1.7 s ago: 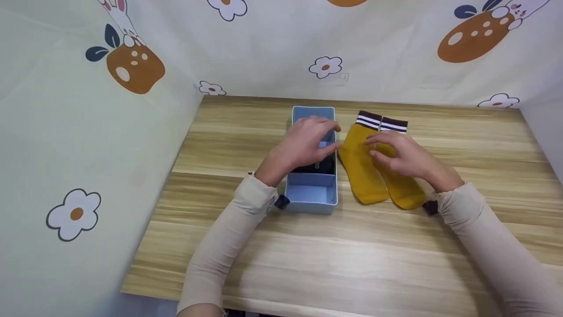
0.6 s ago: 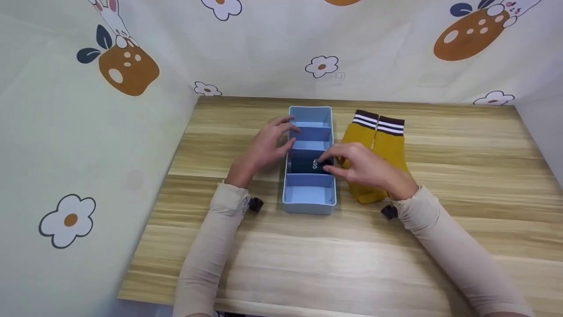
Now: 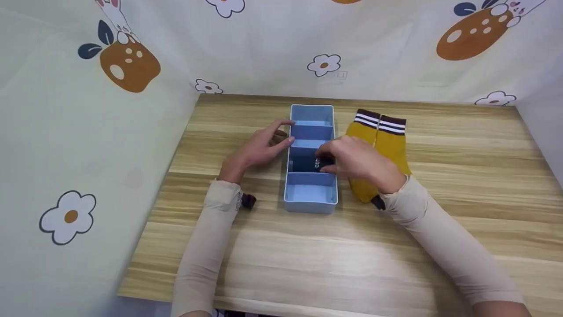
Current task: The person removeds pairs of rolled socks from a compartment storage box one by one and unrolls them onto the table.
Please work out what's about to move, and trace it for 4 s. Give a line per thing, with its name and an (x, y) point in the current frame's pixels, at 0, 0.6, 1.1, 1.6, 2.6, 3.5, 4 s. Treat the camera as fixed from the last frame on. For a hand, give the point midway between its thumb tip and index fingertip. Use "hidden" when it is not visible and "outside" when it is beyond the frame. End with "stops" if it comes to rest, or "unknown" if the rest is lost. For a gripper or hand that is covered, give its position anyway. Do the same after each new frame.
dark green ankle sock: (309, 162) (309, 163) (311, 162) (313, 159) (343, 152) (403, 159) (426, 158)
left hand: (291, 135) (291, 135) (291, 135) (291, 135) (291, 135) (293, 131) (317, 126)
right hand: (315, 167) (314, 169) (314, 164) (318, 161) (349, 152) (411, 158) (433, 158)

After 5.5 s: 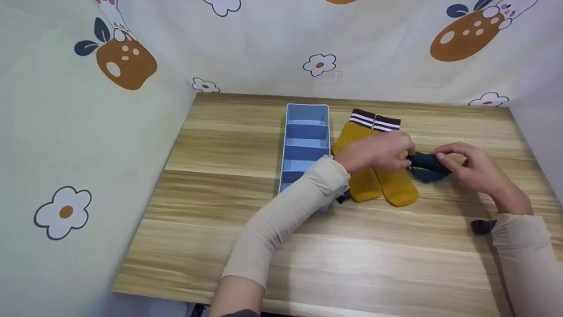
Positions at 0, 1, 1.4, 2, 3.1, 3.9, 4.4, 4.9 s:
left hand: (409, 164) (416, 168) (416, 165) (416, 152) (412, 147) (413, 144) (410, 141) (413, 138)
right hand: (430, 159) (429, 153) (424, 158) (428, 154) (432, 142) (428, 142) (432, 138) (431, 135)

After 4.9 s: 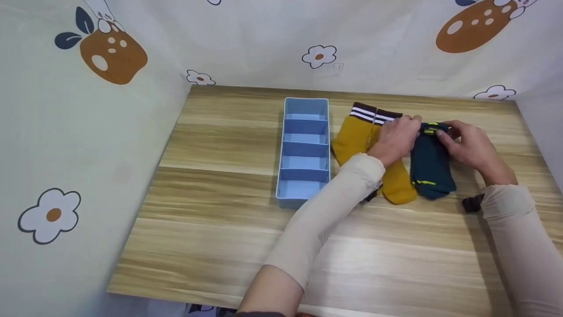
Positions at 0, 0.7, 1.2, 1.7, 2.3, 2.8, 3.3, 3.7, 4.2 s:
dark green ankle sock: (431, 160) (430, 157) (432, 157) (437, 161) (433, 155) (433, 153) (437, 152) (440, 153) (453, 154)
right hand: (434, 131) (436, 125) (429, 134) (434, 137) (439, 143) (444, 142) (451, 136) (444, 140) (464, 141)

